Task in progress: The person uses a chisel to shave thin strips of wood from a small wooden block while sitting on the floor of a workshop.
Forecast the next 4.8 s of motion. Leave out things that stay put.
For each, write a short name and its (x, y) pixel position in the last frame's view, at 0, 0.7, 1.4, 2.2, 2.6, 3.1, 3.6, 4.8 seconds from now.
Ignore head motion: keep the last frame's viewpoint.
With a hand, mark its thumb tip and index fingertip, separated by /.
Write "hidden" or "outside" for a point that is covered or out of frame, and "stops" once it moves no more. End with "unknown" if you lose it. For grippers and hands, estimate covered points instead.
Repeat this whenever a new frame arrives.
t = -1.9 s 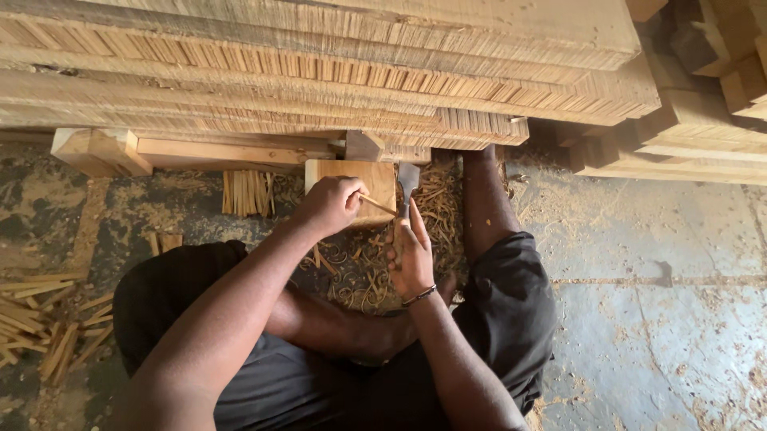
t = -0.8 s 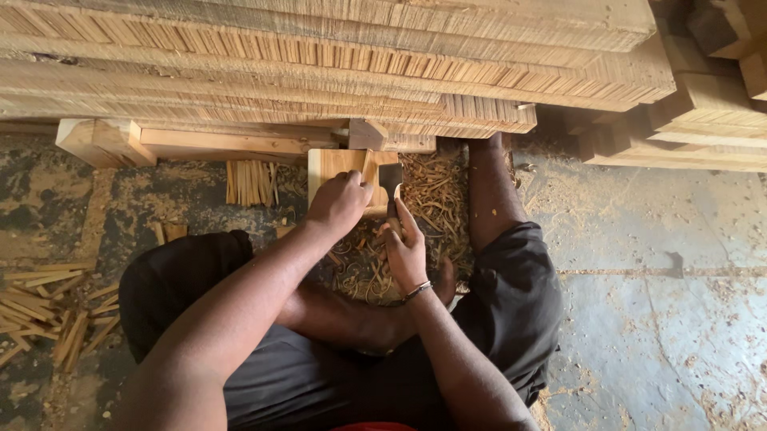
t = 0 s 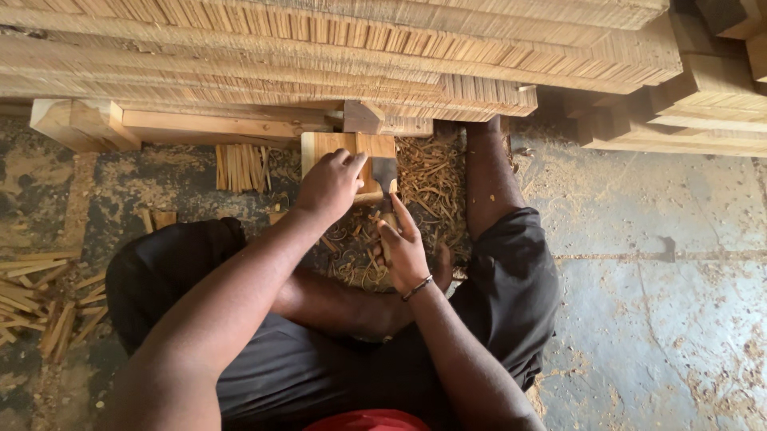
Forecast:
wide-bladed chisel with wooden handle: (386, 198) (368, 209) (362, 155) (430, 156) (388, 179) (366, 209) (366, 174) (368, 166)
left hand: (361, 180)/(357, 159) (414, 210)/(403, 217) (405, 151)/(392, 158) (351, 175)/(352, 161) (349, 170)/(346, 163) (398, 211)/(394, 213) (406, 177)/(394, 184) (403, 151)/(396, 162)
right hand: (380, 224)/(392, 195) (369, 248)/(370, 243) (355, 191)/(354, 188) (417, 184)/(432, 153) (381, 206)/(394, 175) (360, 249)/(363, 228) (359, 211)/(361, 208) (361, 199)/(362, 184)

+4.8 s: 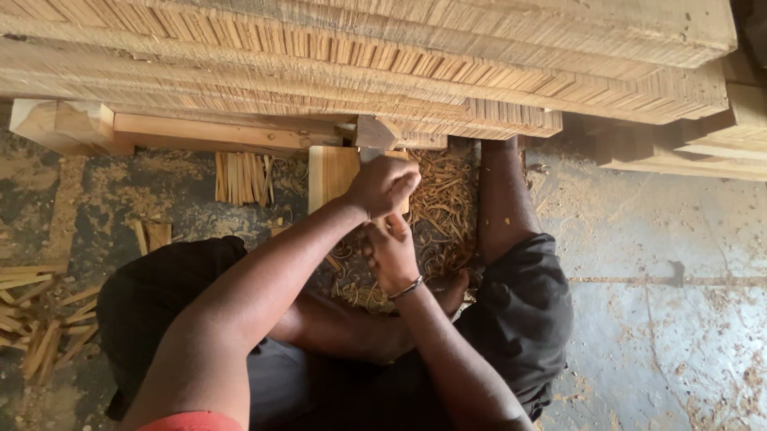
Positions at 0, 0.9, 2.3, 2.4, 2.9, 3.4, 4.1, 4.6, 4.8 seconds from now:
wide-bladed chisel with wooden handle: (376, 187) (423, 200) (420, 202) (418, 199) (398, 198) (368, 230) (373, 211) (447, 207) (411, 204)
thin wooden stick: hidden (360, 170) (389, 176) (391, 176) (394, 169) (403, 199) (332, 167) (390, 208) (346, 171)
left hand: (416, 174)/(407, 183) (355, 178)/(349, 181) (389, 197)/(399, 194) (390, 195)/(401, 188) (385, 193)/(403, 166) (397, 202)/(408, 201) (324, 172)/(324, 172) (362, 211)/(369, 216) (341, 184)/(343, 181)
right hand: (368, 222)/(368, 205) (413, 225)/(430, 192) (400, 230)/(422, 196) (400, 229)/(423, 196) (388, 231)/(404, 202) (365, 241)/(376, 208) (373, 244)/(386, 210) (428, 225)/(449, 206) (401, 227)/(417, 203)

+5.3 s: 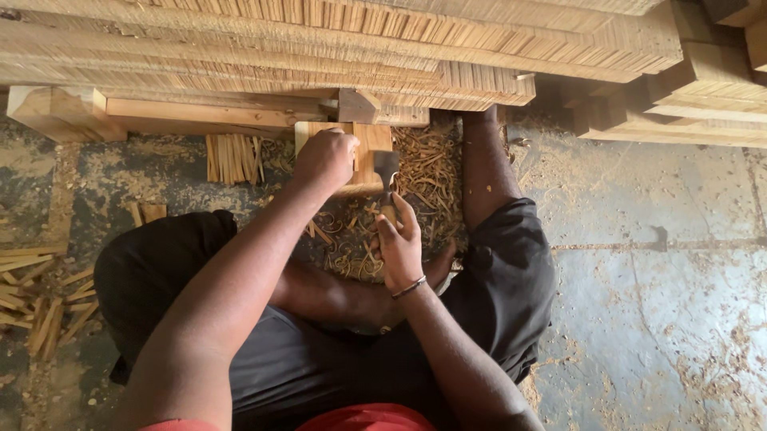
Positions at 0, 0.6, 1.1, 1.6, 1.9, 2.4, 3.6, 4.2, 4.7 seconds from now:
wide-bladed chisel with wooden handle: (387, 192) (361, 213) (360, 209) (358, 182) (358, 172) (357, 166) (356, 170) (411, 173) (402, 191)
thin wooden stick: (355, 146) (355, 148) (353, 145) (351, 136) (352, 134) hidden hidden (369, 176) (224, 127)
left hand: (346, 152)/(351, 148) (344, 151)/(352, 146) (344, 152)/(347, 151) (348, 153)/(346, 151) (346, 138)/(347, 134) (347, 153)/(351, 150) (347, 146)/(352, 146) (362, 164)/(366, 162) (221, 142)/(213, 138)
right hand: (379, 219)/(391, 194) (358, 245)/(370, 212) (357, 240)/(368, 208) (357, 216)/(367, 186) (356, 202)/(365, 173) (353, 189)/(360, 161) (355, 192)/(363, 164) (398, 196)/(417, 170) (394, 218)/(408, 186)

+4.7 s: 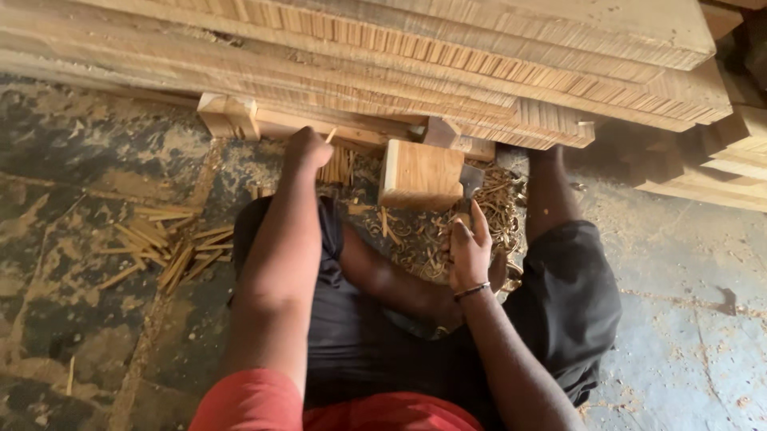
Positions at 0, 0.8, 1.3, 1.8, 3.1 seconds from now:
wide-bladed chisel with wooden handle: (465, 204) (418, 183) (404, 198) (400, 211) (437, 221)
left hand: (324, 150)/(317, 147) (337, 146)/(331, 140) (330, 122)/(327, 125) unknown
right hand: (456, 224)/(471, 202) (420, 203)/(425, 184) (404, 210)/(398, 199) (402, 220)/(400, 202) (439, 229)/(437, 207)

